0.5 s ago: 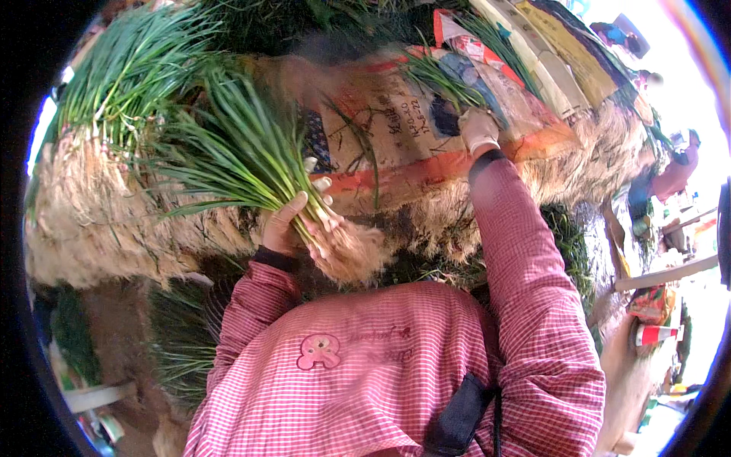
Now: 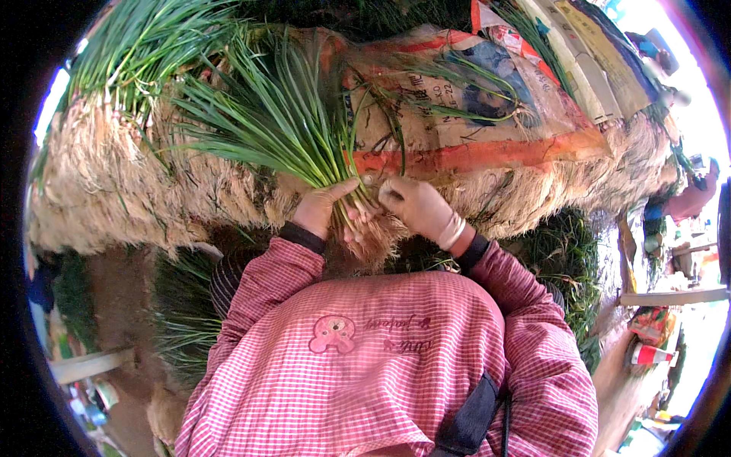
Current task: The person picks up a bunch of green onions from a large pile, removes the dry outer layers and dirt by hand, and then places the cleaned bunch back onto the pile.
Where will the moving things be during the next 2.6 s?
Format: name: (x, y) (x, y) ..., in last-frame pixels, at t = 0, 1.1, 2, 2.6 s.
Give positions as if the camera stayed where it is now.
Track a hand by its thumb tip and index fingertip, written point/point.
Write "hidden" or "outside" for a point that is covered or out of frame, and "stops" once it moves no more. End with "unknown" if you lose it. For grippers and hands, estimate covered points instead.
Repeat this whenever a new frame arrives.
large bunch of green onions: (308, 149) (275, 155) (291, 160) (262, 100)
few thin green onion stalks: (474, 89) (468, 85) (570, 107) hidden
left hand: (351, 181)/(364, 184) (303, 180)/(314, 169) (295, 183)/(318, 173) (302, 84)/(318, 83)
right hand: (384, 198)/(388, 193) (489, 114)/(485, 107) (586, 165)/(583, 158) (606, 160)/(606, 142)

